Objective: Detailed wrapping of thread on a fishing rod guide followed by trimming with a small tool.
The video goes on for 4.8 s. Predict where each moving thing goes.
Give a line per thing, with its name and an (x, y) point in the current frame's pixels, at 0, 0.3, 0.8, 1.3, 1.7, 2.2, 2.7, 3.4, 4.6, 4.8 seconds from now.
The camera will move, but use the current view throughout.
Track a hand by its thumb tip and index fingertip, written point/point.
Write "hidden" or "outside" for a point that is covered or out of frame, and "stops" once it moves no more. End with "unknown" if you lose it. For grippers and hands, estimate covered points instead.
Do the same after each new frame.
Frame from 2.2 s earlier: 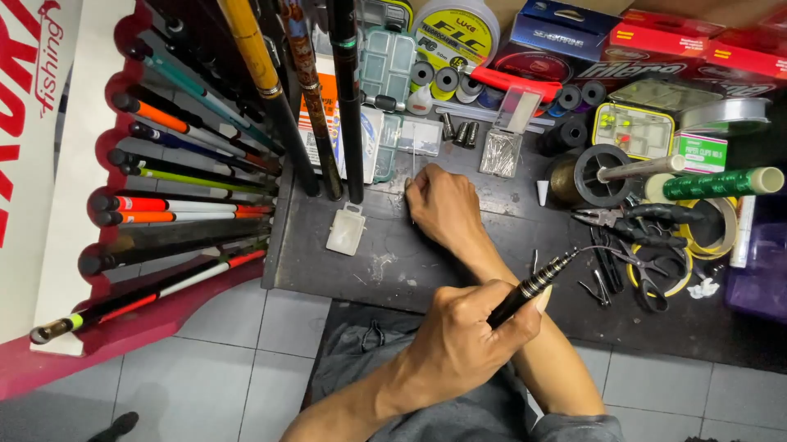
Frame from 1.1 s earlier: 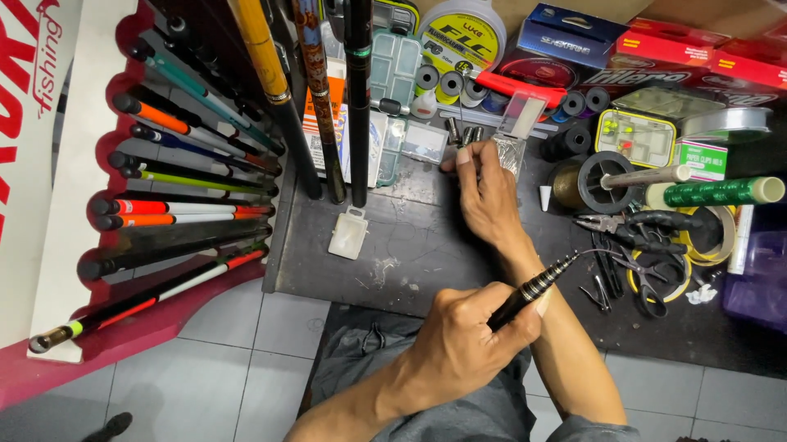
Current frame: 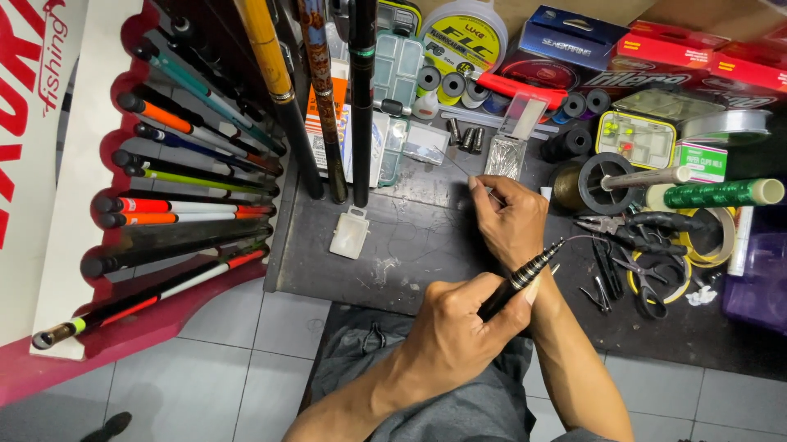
thin metal needle tool: (467, 174) (468, 174) (568, 250) (576, 361) (570, 355) (591, 357) (577, 354) (592, 357) (488, 226) (496, 234)
left hand: (529, 296)/(482, 318) (526, 294)/(481, 316) (519, 296)/(497, 306) (526, 310)/(505, 313) (523, 309)/(501, 318) (526, 307)/(502, 320) (523, 309)/(503, 321) (524, 308)/(501, 319) (521, 308)/(484, 332) (525, 309)/(483, 339)
right hand: (473, 181)/(474, 186) (473, 180)/(473, 187) (583, 265)/(585, 262) (607, 378)/(594, 374) (594, 372)/(595, 366) (620, 379)/(616, 365) (600, 371)/(601, 361) (618, 376)/(616, 364) (492, 242)/(491, 250) (500, 252)/(497, 259)

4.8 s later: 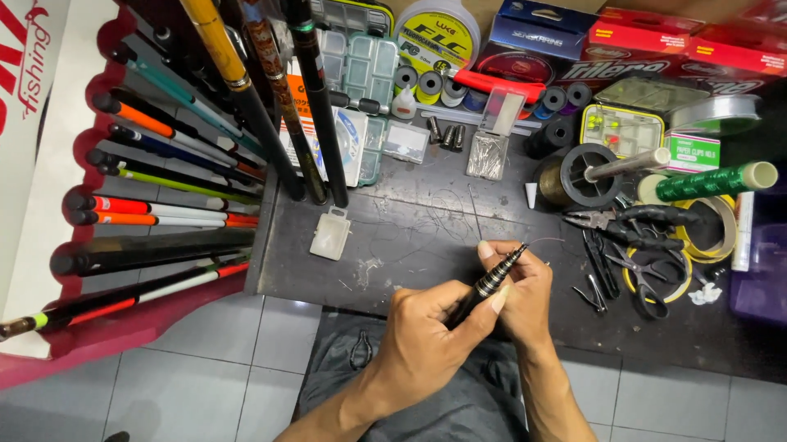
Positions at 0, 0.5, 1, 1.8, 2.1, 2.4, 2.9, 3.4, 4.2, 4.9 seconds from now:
black telescopic fishing rod with metal guides: (477, 296) (478, 308) (473, 309) (478, 310) (475, 311) (470, 307) (435, 286) (472, 292) (474, 304) (487, 322)
thin metal needle tool: (478, 230) (483, 245) (493, 247) (497, 249) (498, 251) (500, 248) (485, 247) (542, 288) (614, 356) (623, 351)
left hand: (497, 298)/(455, 331) (507, 337)/(481, 329) (477, 331)/(460, 310) (475, 327)/(479, 314) (483, 333)/(461, 290) (478, 325)/(456, 294) (439, 299)/(435, 286) (464, 301)/(451, 285) (481, 329)/(464, 304) (487, 337)/(475, 336)
right hand: (483, 248)/(481, 256) (486, 263)/(482, 271) (487, 267)/(485, 274) (489, 272)/(486, 276) (493, 272)/(488, 277) (495, 269)/(492, 277) (485, 251)/(482, 245) (520, 304)/(496, 267) (549, 341)/(532, 340) (547, 336)/(532, 337)

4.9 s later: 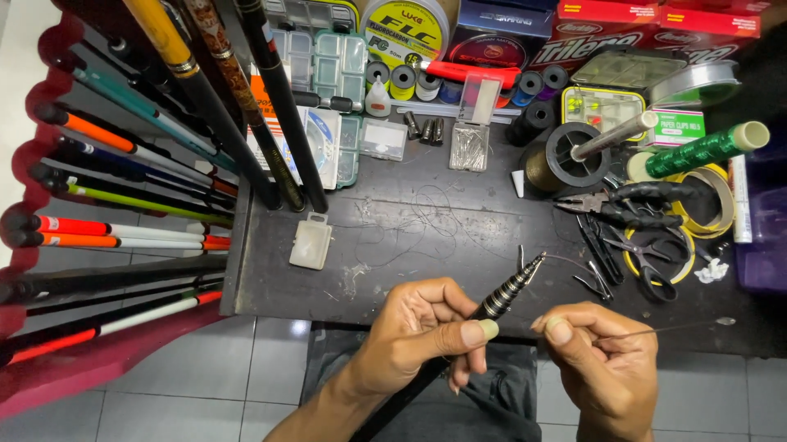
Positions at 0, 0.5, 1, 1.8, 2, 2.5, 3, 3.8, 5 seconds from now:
black telescopic fishing rod with metal guides: (484, 314) (481, 298) (487, 299) (494, 303) (497, 305) (495, 316) (501, 313) (494, 305) (494, 307)
thin metal needle tool: (639, 333) (653, 337) (650, 318) (651, 323) (653, 326) (654, 330) (644, 327) (664, 346) (654, 336)
left hand: (486, 331)/(473, 331) (484, 313)/(472, 314) (483, 305)/(497, 319) (503, 291)/(505, 338) (502, 297)/(506, 343) (519, 343)/(486, 331) (517, 330)/(514, 338) (517, 323)/(506, 303) (523, 324)/(521, 308)
right hand: (553, 326)/(537, 329) (565, 328)/(548, 334) (557, 312)/(546, 316) (557, 316)/(545, 319) (559, 318)/(545, 321) (557, 321)/(544, 327) (553, 320)/(540, 323) (566, 330)/(553, 332) (557, 325)/(547, 326)

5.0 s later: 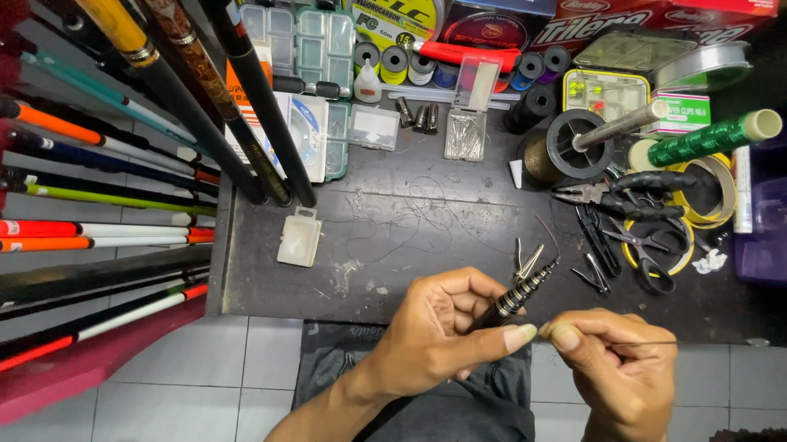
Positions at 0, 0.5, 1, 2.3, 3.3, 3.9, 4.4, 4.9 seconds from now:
black telescopic fishing rod with metal guides: (493, 316) (488, 312) (473, 304) (445, 277) (450, 290) stops
thin metal needle tool: (658, 343) (647, 332) (596, 253) (420, 145) (528, 329) stops
left hand: (523, 335)/(521, 315) (533, 319)/(528, 316) (514, 305)/(511, 310) (481, 279)/(467, 291) (489, 290)/(479, 297) stops
right hand: (557, 329)/(547, 329) (554, 326)/(547, 334) (629, 248)/(551, 233) (423, 149)/(428, 156) (549, 334)/(544, 338) stops

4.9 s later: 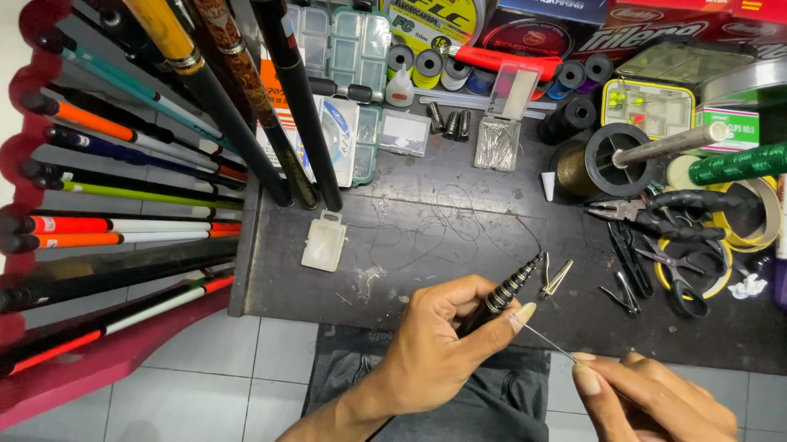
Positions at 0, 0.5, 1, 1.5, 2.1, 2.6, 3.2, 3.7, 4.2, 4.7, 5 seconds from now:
black telescopic fishing rod with metal guides: (483, 313) (481, 313) (493, 315) (482, 303) (468, 295) (489, 296) (500, 303) (509, 310) (501, 305) stops
thin metal needle tool: (561, 350) (562, 348) (499, 212) (453, 159) (465, 160) (569, 254) (599, 341) (591, 289) (567, 286) (624, 290) (638, 288)
left hand: (525, 315)/(514, 323) (524, 314)/(510, 325) (533, 317)/(522, 326) (521, 306)/(510, 315) (508, 294)/(495, 305) (533, 316)/(512, 280) (514, 322)/(498, 268) (522, 331)/(503, 274) (507, 326)/(482, 270) (500, 322)/(481, 272) (517, 333)/(487, 276)
right hand: (581, 359)/(578, 362) (581, 355)/(583, 355) (519, 228)/(521, 230) (460, 163)/(463, 174) (479, 169)/(480, 177) (591, 274)/(592, 274) (621, 360)/(616, 346) (585, 300)/(571, 299) (548, 313)/(536, 274) (551, 324)/(576, 294) (562, 322)/(592, 297)

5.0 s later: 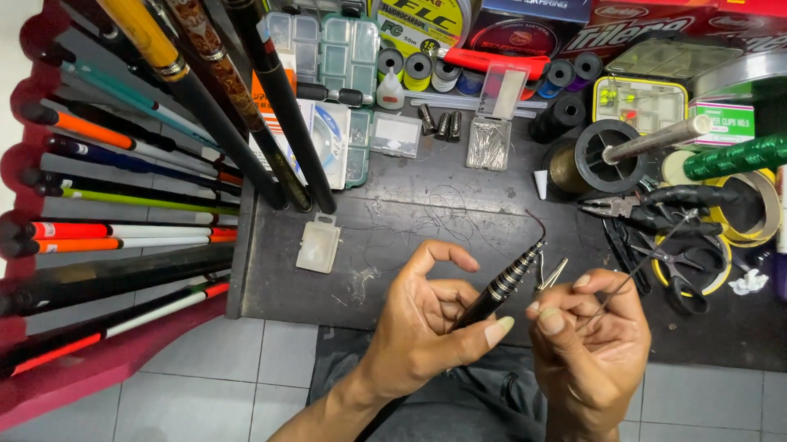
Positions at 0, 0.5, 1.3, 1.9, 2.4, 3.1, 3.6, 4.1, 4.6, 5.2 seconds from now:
thin metal needle tool: (625, 281) (624, 275) (643, 289) (645, 289) (639, 284) (565, 352) (543, 339) (546, 341) (553, 343) (563, 266)
left hand: (502, 327)/(475, 272) (525, 336)/(512, 297) (540, 334)/(530, 316) (542, 334)/(534, 320) (541, 322)/(539, 313) (533, 310)/(531, 310) (528, 308)/(526, 311) (529, 307)/(525, 310) (528, 307)/(526, 307) (525, 302)/(524, 301)
right hand: (550, 317)/(580, 292) (545, 314)/(578, 292) (560, 328)/(598, 309) (564, 326)/(603, 311) (558, 320)/(598, 306) (583, 359)/(570, 353) (565, 362)/(557, 349) (569, 361)/(560, 350) (572, 362)/(565, 349) (573, 266)/(573, 267)

